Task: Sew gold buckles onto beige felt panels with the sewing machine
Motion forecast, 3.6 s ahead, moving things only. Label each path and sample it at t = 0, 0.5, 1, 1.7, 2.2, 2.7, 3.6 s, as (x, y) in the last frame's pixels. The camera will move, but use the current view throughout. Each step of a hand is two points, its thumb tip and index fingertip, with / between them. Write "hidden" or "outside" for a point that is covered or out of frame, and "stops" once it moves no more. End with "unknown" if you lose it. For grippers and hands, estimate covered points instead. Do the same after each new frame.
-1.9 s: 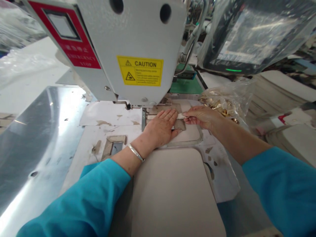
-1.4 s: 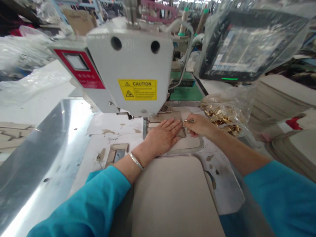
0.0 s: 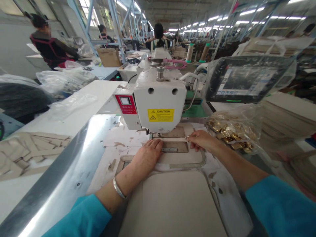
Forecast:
beige felt panel: (179, 144) (161, 145) (161, 142) (185, 142) stops
beige felt panel: (173, 208) (173, 208) (173, 208) (173, 208) (192, 207) (197, 216) (195, 215)
beige strap: (173, 140) (157, 139) (157, 137) (178, 137) stops
gold buckle: (188, 138) (172, 138) (172, 136) (194, 136) stops
left hand: (161, 151)/(163, 145) (145, 152)/(146, 145) (146, 149)/(148, 141) (162, 153)/(168, 147) (182, 185)/(177, 174) (179, 184)/(182, 179) (181, 188)/(181, 176)
right hand: (187, 139)/(189, 141) (171, 139)/(173, 141) (172, 136)/(173, 137) (192, 137)/(194, 137) (193, 137)/(195, 138) (193, 139)/(195, 138) (195, 136)/(198, 136)

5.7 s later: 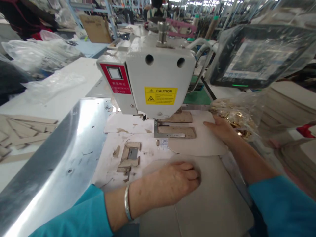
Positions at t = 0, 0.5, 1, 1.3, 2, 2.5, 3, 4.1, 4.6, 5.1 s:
beige felt panel: (194, 132) (189, 131) (183, 131) stops
gold buckle: hidden hidden hidden hidden hidden hidden hidden hidden (213, 120) (196, 129)
left hand: (195, 187)/(198, 189) (179, 171)/(173, 151) (179, 170)/(174, 151) (178, 170)/(176, 151) (179, 168)/(177, 153) (179, 168)/(177, 153) (177, 168)/(176, 153) (73, 145)/(80, 144) unknown
right hand: (206, 123)/(203, 120) (195, 119)/(193, 116) unknown

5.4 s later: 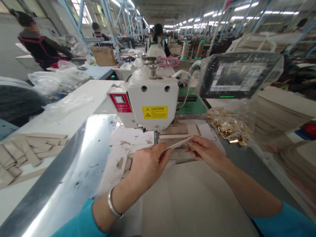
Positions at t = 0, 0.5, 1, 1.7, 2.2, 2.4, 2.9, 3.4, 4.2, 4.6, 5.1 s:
beige felt panel: (181, 140) (181, 140) (184, 142) (182, 141) (182, 141) (182, 141) (183, 142) (183, 140) (182, 140) (181, 140) (168, 141)
beige strap: (178, 144) (179, 147) (181, 137) (178, 136) (180, 135) (180, 135) (180, 136) (179, 135) (176, 136) (175, 137) (164, 136)
gold buckle: (189, 143) (190, 143) (190, 135) (188, 134) (193, 131) (191, 133) (192, 136) (192, 137) (191, 136) (192, 136) (178, 136)
left hand: (168, 152)/(167, 151) (170, 150)/(168, 152) (182, 149)/(177, 135) (181, 149)/(175, 135) (180, 148)/(175, 135) (180, 149)/(175, 135) (180, 149)/(175, 135) (180, 149)/(177, 135) (171, 150)/(168, 139) (169, 149)/(168, 140) (156, 149)/(154, 144)
right hand: (186, 142)/(186, 146) (191, 144)/(186, 142) (183, 135)/(192, 139) (182, 135)/(191, 135) (184, 137)/(192, 136) (184, 134)/(192, 134) (185, 134)/(192, 133) (186, 136)/(191, 136) (189, 135)/(191, 136) (189, 136)/(191, 136) (177, 136)/(179, 137)

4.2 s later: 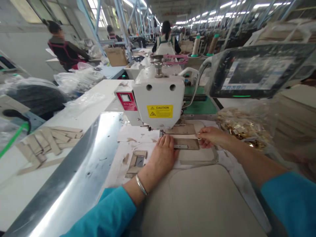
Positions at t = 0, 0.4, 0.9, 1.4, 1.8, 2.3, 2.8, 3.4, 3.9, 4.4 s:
beige felt panel: (189, 141) (187, 141) (174, 140) (157, 140) (166, 138) (182, 137) (187, 138) (196, 134) (239, 134) outside
beige felt panel: (193, 204) (193, 204) (193, 204) (193, 204) (193, 204) (193, 204) (216, 197) (227, 206) (236, 216) (230, 214)
beige strap: (183, 136) (182, 137) (170, 135) (155, 135) (165, 133) (180, 134) (181, 133) (197, 129) (226, 133) hidden
gold buckle: (199, 137) (200, 138) (184, 137) (169, 135) (179, 134) (194, 134) (198, 134) (214, 124) (264, 134) hidden
left hand: (177, 150)/(174, 138) (174, 149)/(174, 140) (162, 148)/(159, 142) (148, 147)/(146, 141) (157, 147)/(155, 139) (170, 156)/(171, 150) (184, 164)/(181, 161) (205, 176)/(202, 171) (202, 173)/(206, 173) (199, 176)/(201, 174)
right hand: (196, 136)/(199, 137) (197, 137)/(198, 137) (183, 136)/(185, 138) (168, 135)/(169, 136) (177, 133)/(178, 134) (193, 133)/(195, 133) (195, 133)/(198, 134) (209, 127)/(212, 128) (259, 137)/(268, 137) (274, 207)/(259, 189)

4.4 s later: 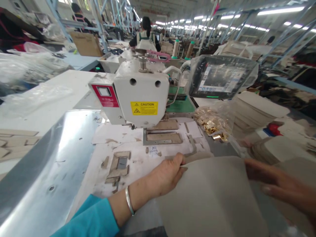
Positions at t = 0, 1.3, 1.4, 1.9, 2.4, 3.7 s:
beige felt panel: (207, 196) (173, 137) stops
left hand: (181, 169)/(184, 166) (169, 180)/(163, 160) (169, 179)/(163, 160) (167, 175)/(161, 155) (169, 173)/(163, 157) (168, 172)/(164, 159)
right hand: (235, 183)/(225, 171) (179, 128)/(179, 126) (178, 129)/(178, 126) (185, 126)/(187, 119) (195, 163)/(190, 155) (192, 145)/(189, 143)

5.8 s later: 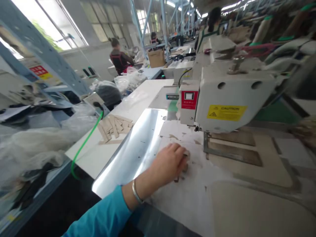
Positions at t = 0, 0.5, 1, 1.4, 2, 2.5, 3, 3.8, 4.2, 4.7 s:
beige felt panel: (244, 157) (244, 157) (244, 157) (244, 157) (244, 157) (249, 152) stops
beige strap: hidden hidden (167, 134) (245, 155) (216, 159) (253, 148) (240, 144) (239, 144) (247, 144) (248, 143)
gold buckle: hidden hidden (312, 163) (280, 160) (275, 154) (271, 149) (261, 146) (265, 149) (261, 148) (264, 147)

